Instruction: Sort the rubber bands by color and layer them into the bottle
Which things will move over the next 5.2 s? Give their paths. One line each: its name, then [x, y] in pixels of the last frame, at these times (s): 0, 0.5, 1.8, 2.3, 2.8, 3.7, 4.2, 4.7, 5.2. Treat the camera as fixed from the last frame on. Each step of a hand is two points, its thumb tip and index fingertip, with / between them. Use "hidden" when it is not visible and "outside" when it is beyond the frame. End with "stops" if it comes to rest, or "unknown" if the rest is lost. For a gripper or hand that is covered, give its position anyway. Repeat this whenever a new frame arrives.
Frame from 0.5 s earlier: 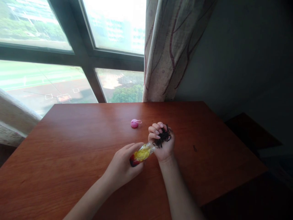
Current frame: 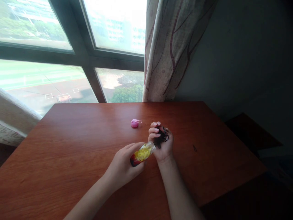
bunch of black rubber bands: [161, 137] [160, 139] [157, 139] [154, 140] [152, 137] [153, 137] [150, 143] [152, 140] [154, 139]
left hand: [140, 161]/[148, 147] [140, 160]/[147, 148] [139, 163]/[146, 156] [140, 163]/[145, 157] [141, 159]/[144, 154] [139, 161]/[145, 154] [138, 159]/[143, 153] [139, 159]/[143, 154] [139, 161]/[144, 156]
right hand: [165, 128]/[162, 126] [162, 131]/[164, 132] [159, 122]/[156, 131] [157, 122]/[153, 130] [155, 125]/[150, 125] [154, 126]/[152, 125] [147, 135]/[148, 128] [153, 127]/[151, 127] [156, 127]/[156, 126]

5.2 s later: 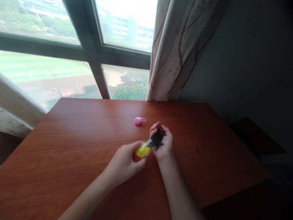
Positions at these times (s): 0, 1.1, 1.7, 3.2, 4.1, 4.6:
bunch of black rubber bands: [158, 138] [149, 142] [152, 139] [151, 139] [160, 139] [158, 141]
left hand: [142, 159]/[147, 154] [141, 156]/[142, 155] [141, 156]/[145, 151] [142, 152]/[146, 144] [144, 159]/[151, 150] [142, 159]/[149, 149]
right hand: [160, 126]/[160, 124] [147, 140]/[147, 129] [156, 134]/[153, 127] [155, 128]/[152, 126] [163, 126]/[164, 121] [162, 126]/[164, 120]

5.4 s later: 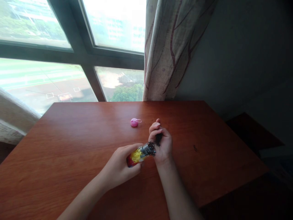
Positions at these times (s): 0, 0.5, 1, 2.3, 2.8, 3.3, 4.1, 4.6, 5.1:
clear bottle with colored rubber bands: [138, 155] [137, 155] [137, 153] [134, 151] [136, 152] [134, 152] [135, 149] stops
bunch of black rubber bands: [155, 144] [153, 141] [151, 141] [144, 144] [147, 142] [144, 145] [146, 139] [142, 145] [144, 140]
left hand: [139, 162]/[147, 148] [137, 160]/[146, 146] [137, 160]/[145, 146] [136, 157]/[142, 149] [138, 156]/[143, 147] [135, 157]/[141, 147] [135, 155]/[140, 144] stops
right hand: [158, 128]/[162, 120] [156, 126]/[155, 122] [152, 126]/[151, 122] [143, 141]/[143, 129] [153, 133]/[149, 122] [144, 143]/[145, 128] [151, 130]/[149, 126] [140, 142]/[143, 131] [146, 136]/[147, 128]

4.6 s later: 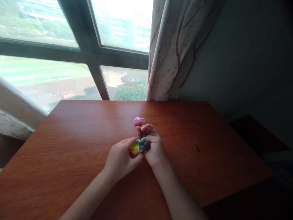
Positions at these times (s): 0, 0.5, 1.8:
bunch of black rubber bands: [146, 144] [148, 139] [153, 140]
left hand: [137, 153]/[142, 145] [138, 151]/[142, 144] [140, 156]/[148, 144]
right hand: [144, 140]/[147, 129] [150, 135]/[151, 127] [157, 129]/[152, 120]

